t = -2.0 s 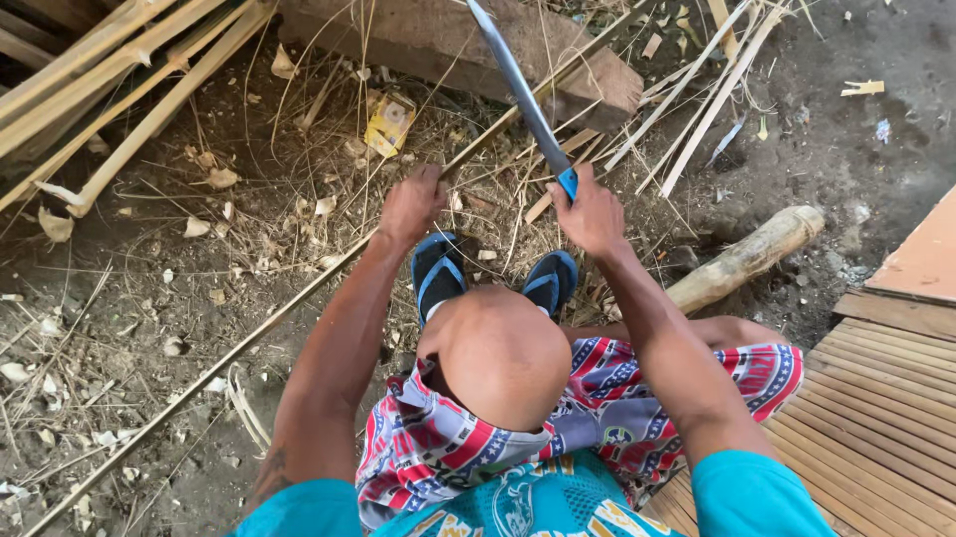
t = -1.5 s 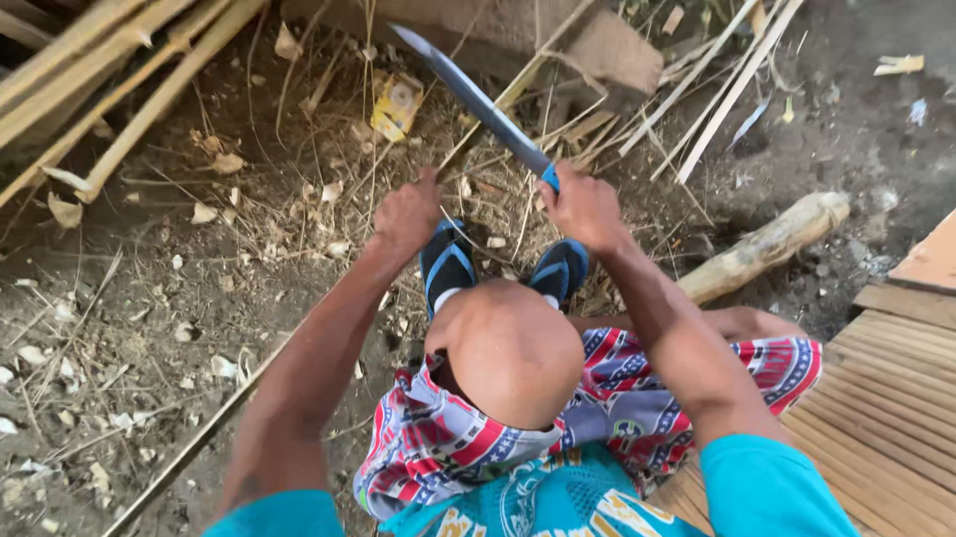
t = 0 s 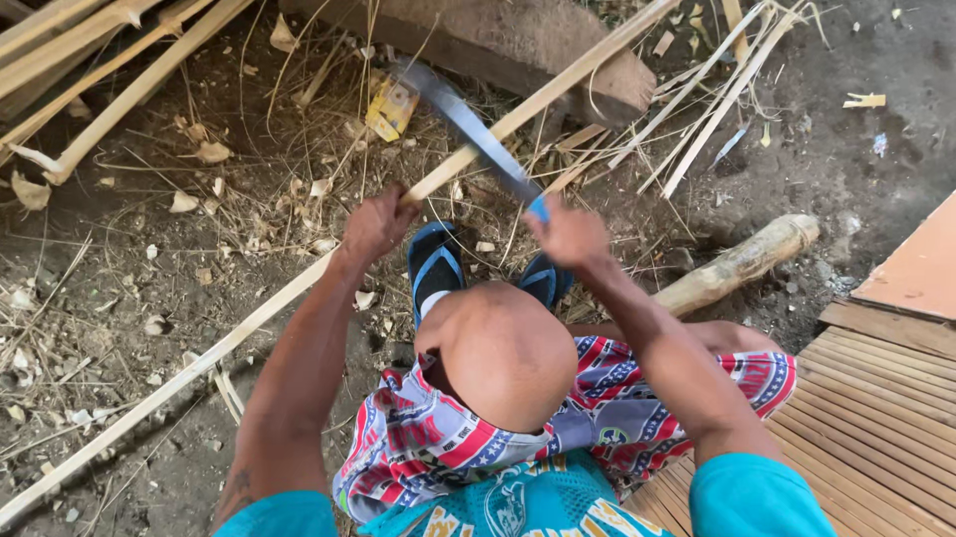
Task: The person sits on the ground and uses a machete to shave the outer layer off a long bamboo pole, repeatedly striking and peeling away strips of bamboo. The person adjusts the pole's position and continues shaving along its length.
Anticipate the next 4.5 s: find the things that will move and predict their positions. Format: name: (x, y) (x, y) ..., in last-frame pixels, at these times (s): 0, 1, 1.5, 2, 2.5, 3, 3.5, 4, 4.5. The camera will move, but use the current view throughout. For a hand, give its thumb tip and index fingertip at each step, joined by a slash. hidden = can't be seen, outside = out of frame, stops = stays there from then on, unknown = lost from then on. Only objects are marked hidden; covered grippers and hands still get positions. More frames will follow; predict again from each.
machete with blue handle: (481, 137) (661, 72) (557, 98) (541, 107) (508, 102) (709, 55) (603, 76) (615, 83) (680, 63)
long thin bamboo strip: (321, 268) (325, 247) (374, 245) (346, 244) (341, 250) (310, 254) (344, 257) (298, 262) (265, 294)
left hand: (416, 204)/(403, 204) (411, 199)/(400, 191) (463, 178)/(446, 179) (414, 201)/(401, 202) (440, 174)/(426, 184) (393, 201)/(380, 198) (468, 153)/(457, 171) (449, 170)/(429, 182) (446, 180)/(432, 174)
right hand: (532, 216)/(552, 205) (650, 138)/(666, 150) (581, 179)/(601, 181) (605, 164)/(618, 173) (543, 199)/(563, 197) (687, 116)/(684, 134) (619, 166)/(636, 173) (611, 165)/(626, 172) (653, 152)/(662, 162)

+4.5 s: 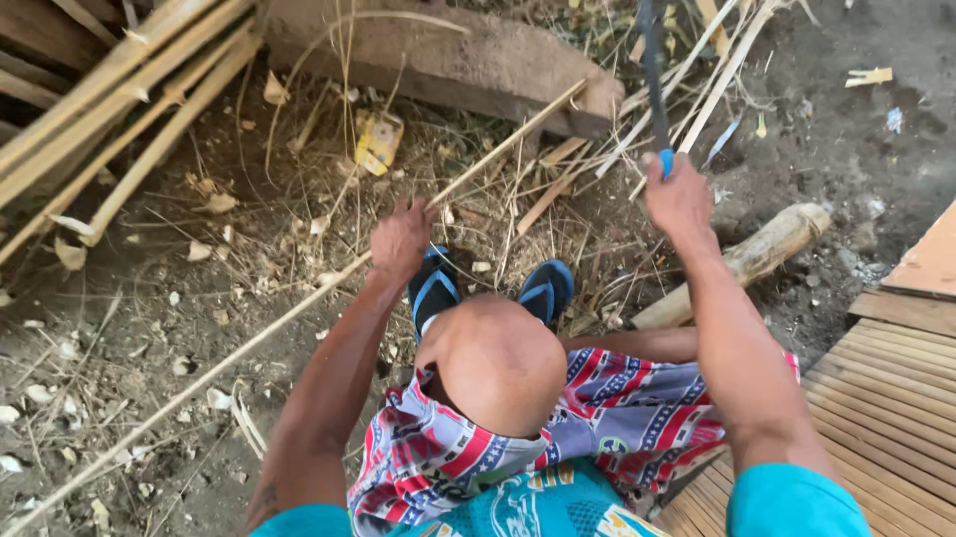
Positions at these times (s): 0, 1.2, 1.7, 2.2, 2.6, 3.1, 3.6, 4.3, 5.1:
machete with blue handle: (654, 78) (321, 172) (319, 165) (359, 71) (396, 92) (342, 82) (328, 238) (260, 235) (208, 185)
long thin bamboo strip: (269, 328) (87, 495) (43, 506) (80, 475) (168, 405) (122, 476) (98, 496) outside outside
left hand: (437, 207)/(423, 203) (331, 277)/(320, 266) (313, 277)/(301, 264) (355, 238)/(333, 236) (388, 240)/(368, 229) (373, 239)/(348, 230) (342, 296)/(325, 289) (319, 288)/(308, 278) (232, 276)/(214, 261)
right hand: (636, 165)/(649, 174) (390, 205)/(410, 179) (397, 201)/(410, 170) (457, 126)/(456, 103) (491, 142)/(487, 119) (458, 130)/(454, 113) (401, 239)/(401, 217) (321, 266)/(323, 252) (285, 227)/(295, 214)

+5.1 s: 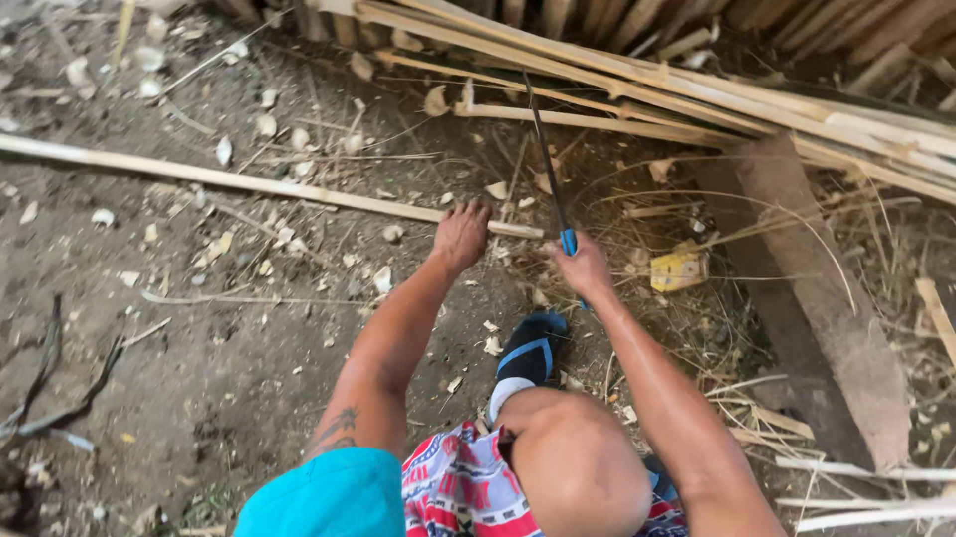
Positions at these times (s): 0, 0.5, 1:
machete with blue handle: (551, 176) (625, 160) (689, 137)
long thin bamboo strip: (209, 176) (240, 159) (240, 159)
left hand: (483, 227)/(485, 206) (565, 174)/(573, 148) (603, 54)/(600, 10)
right hand: (550, 247)/(563, 246) (599, 224)/(606, 230) (647, 205)/(654, 207)

